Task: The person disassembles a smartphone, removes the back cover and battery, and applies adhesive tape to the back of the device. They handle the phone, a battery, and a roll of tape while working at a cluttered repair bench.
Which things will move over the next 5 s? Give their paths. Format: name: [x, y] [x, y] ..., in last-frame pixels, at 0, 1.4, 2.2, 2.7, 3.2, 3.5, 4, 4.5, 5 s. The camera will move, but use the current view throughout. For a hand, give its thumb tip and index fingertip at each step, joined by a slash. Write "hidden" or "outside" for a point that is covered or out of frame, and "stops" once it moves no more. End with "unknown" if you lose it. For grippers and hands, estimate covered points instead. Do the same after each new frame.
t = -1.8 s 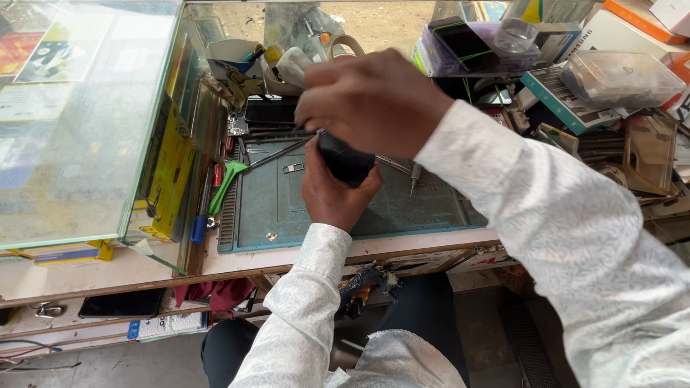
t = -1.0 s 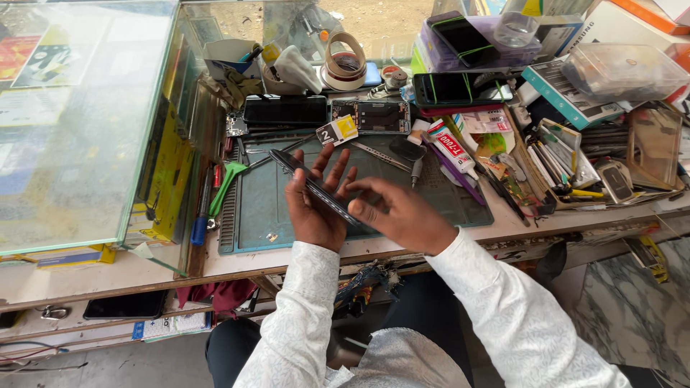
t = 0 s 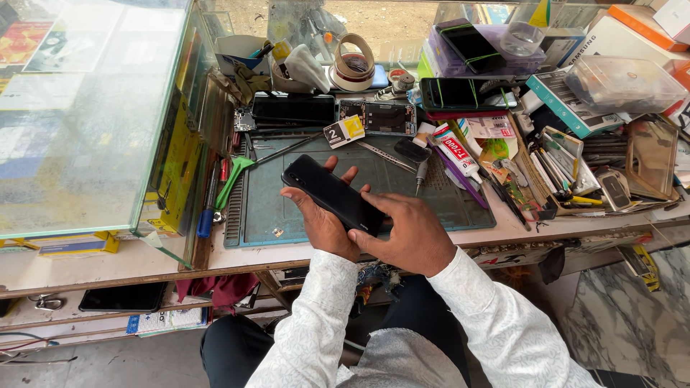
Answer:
black smartphone body with screen: [333, 195] [345, 183] [346, 180] [353, 177] [377, 173] [383, 178] [373, 171] [374, 176] [364, 173]
dark phone back cover: hidden [343, 187] [347, 181] [355, 174] hidden hidden hidden hidden [369, 185]
left hand: [281, 193]/[308, 162] [361, 193]/[310, 150] [363, 187]/[308, 152] [354, 169]/[314, 154] [380, 195]/[333, 153] [380, 213]/[378, 155] [381, 195]/[368, 145] [382, 199]/[369, 151] [375, 180]/[350, 145]
right hand: [352, 237]/[362, 195] [378, 219]/[378, 191] [383, 215]/[377, 193] [389, 218]/[379, 181] [423, 168]/[407, 171] [420, 160]/[404, 164] [415, 158]/[401, 143] [408, 174]/[398, 149] [370, 200]/[406, 144]

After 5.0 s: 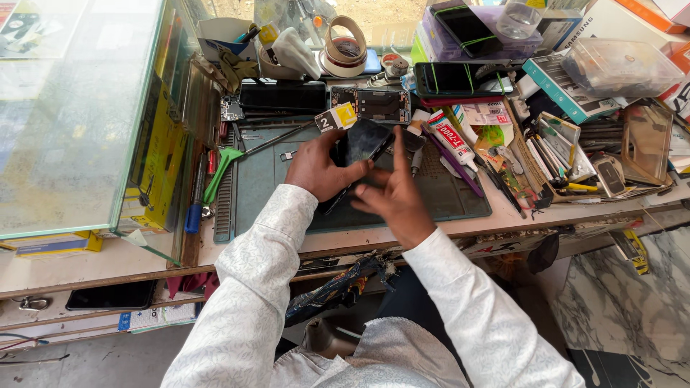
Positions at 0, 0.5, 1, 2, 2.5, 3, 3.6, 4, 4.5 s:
black smartphone body with screen: [356, 160] [349, 165] [322, 169] [307, 150] [312, 167] [316, 179] [305, 192] stops
dark phone back cover: [361, 172] [357, 174] [347, 172] [353, 175] [385, 182] [396, 189] [390, 196] [391, 197] [391, 222]
left hand: [368, 167]/[341, 131] [364, 158]/[337, 142] [339, 133]/[335, 142] [304, 122]/[322, 143] [334, 170]/[304, 158] [333, 196]/[300, 173] [367, 201]/[361, 197] [367, 201]/[364, 197] [360, 215]/[359, 206]
right hand: [362, 187]/[399, 129] [351, 192]/[396, 135] [356, 191]/[398, 137] [365, 176]/[384, 127] [399, 183]/[414, 134] [412, 189]/[426, 139] [405, 196]/[418, 146] [405, 197]/[418, 146] [416, 223]/[431, 182]

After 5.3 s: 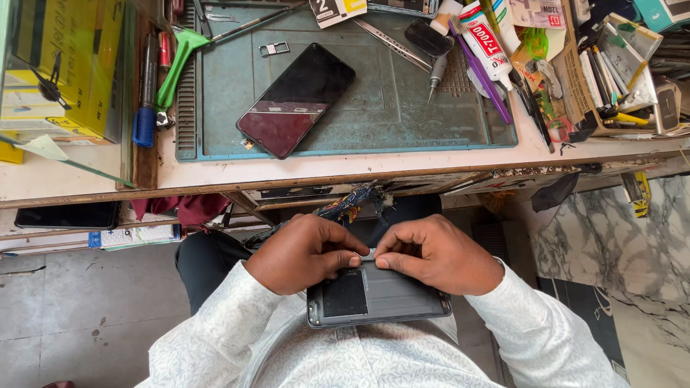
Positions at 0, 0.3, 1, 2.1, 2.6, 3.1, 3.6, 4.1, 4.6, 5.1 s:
dark phone back cover: [377, 293] [376, 283] [368, 295] [360, 308] [359, 308] [366, 307] stops
left hand: [357, 262]/[364, 255] [345, 253]/[355, 247] [346, 265]/[351, 260] [346, 283]/[346, 266] [348, 281]/[337, 276] [347, 282]/[341, 275] [331, 277]/[332, 274] [336, 279]/[327, 279] [330, 280]/[324, 283] [337, 286]/[346, 289]
right hand: [379, 263]/[379, 258] [379, 254]/[377, 254] [365, 267]/[367, 262] [358, 280]/[365, 272] [360, 282]/[361, 273] [371, 280]/[365, 270] [382, 277]/[376, 269] [373, 279]/[368, 272] [377, 278]/[369, 271] [380, 278]/[371, 271]

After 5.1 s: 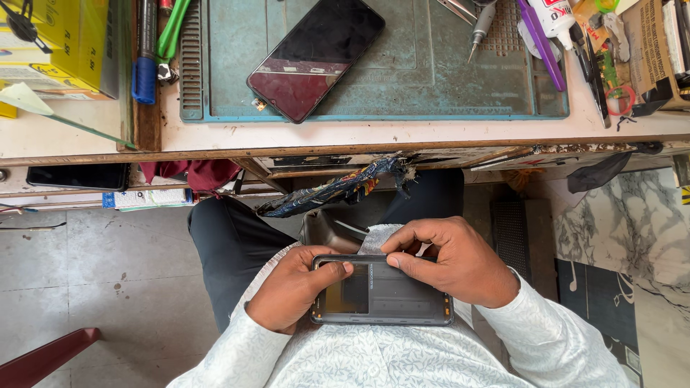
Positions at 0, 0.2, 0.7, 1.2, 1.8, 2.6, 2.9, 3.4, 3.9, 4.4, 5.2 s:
dark phone back cover: [381, 290] [380, 290] [375, 279] [369, 157] [325, 78] stops
cream masking tape roll: hidden hidden hidden hidden outside outside outside outside outside [315, 131] [356, 199]
left hand: [348, 267]/[356, 269] [347, 263]/[356, 269] [340, 254]/[341, 269] [291, 171]/[289, 130] [277, 105]/[241, 49] [278, 109]/[221, 38] [274, 105]/[224, 43] [244, 66]/[226, 34] outside [315, 132]/[300, 108] [373, 255]/[372, 225]
right hand: [394, 262]/[385, 254] [393, 263]/[386, 254] [404, 250]/[396, 238] [434, 132]/[430, 124] [375, 54]/[380, 49] outside outside outside outside outside [404, 249]/[415, 184]

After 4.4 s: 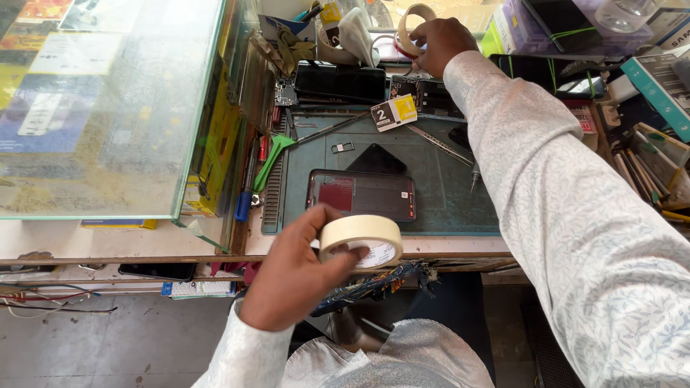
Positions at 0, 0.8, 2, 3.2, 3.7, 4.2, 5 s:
cream masking tape roll: [360, 242] [393, 293] [390, 327] [393, 329] [390, 327] [396, 332] [383, 344]
thin brown tape roll: [416, 26] [423, 55] stops
thin red tape roll: [410, 45] [432, 71] [432, 71] hidden hidden hidden hidden
left hand: [363, 246]/[352, 229] [402, 337]/[401, 312] [390, 368]/[403, 340] [394, 370]/[410, 339] [388, 366]/[405, 337] [389, 376]/[409, 343] [388, 355]/[388, 352]
right hand: [411, 67]/[411, 39] [424, 328]/[429, 282] [430, 341]/[431, 327] [430, 339]/[431, 328] [425, 334]/[424, 317] [433, 339]/[440, 330] [415, 361]/[418, 360]

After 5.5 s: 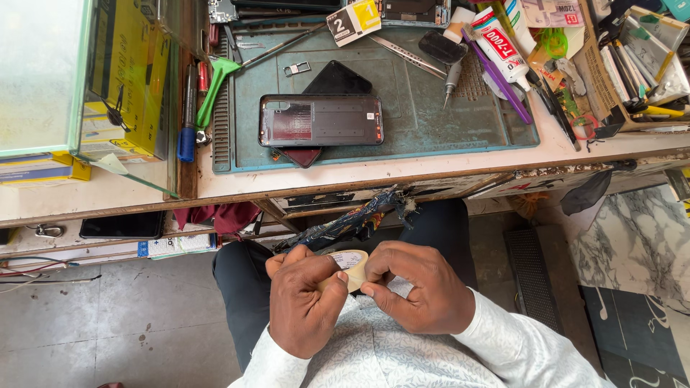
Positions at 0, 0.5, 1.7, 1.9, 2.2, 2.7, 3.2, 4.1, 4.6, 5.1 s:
dark phone back cover: [320, 121] [320, 121] [320, 121] [320, 121] [320, 121] [322, 155] [316, 261] [315, 297] [311, 296] [308, 300]
cream masking tape roll: [345, 269] [314, 263] outside outside outside outside hidden hidden hidden hidden
small strip of masking tape: [381, 264] [395, 254] hidden hidden hidden [354, 81] [359, 221] [349, 249] [347, 248] [344, 264]
left hand: [344, 279]/[339, 290] [298, 267]/[298, 276] [318, 287]/[311, 253] [316, 278]/[311, 243] [323, 250]/[320, 222] [293, 235]/[298, 214] [274, 254]/[283, 239] [311, 268]/[273, 236] [324, 282]/[315, 270] [326, 290]/[318, 268]
right hand: [366, 291]/[374, 282] [409, 269]/[416, 265] outside outside [353, 161]/[338, 43] [362, 198]/[358, 96] [357, 314]/[363, 241] [351, 304]/[361, 257] [349, 304]/[359, 259] [353, 293]/[359, 270]

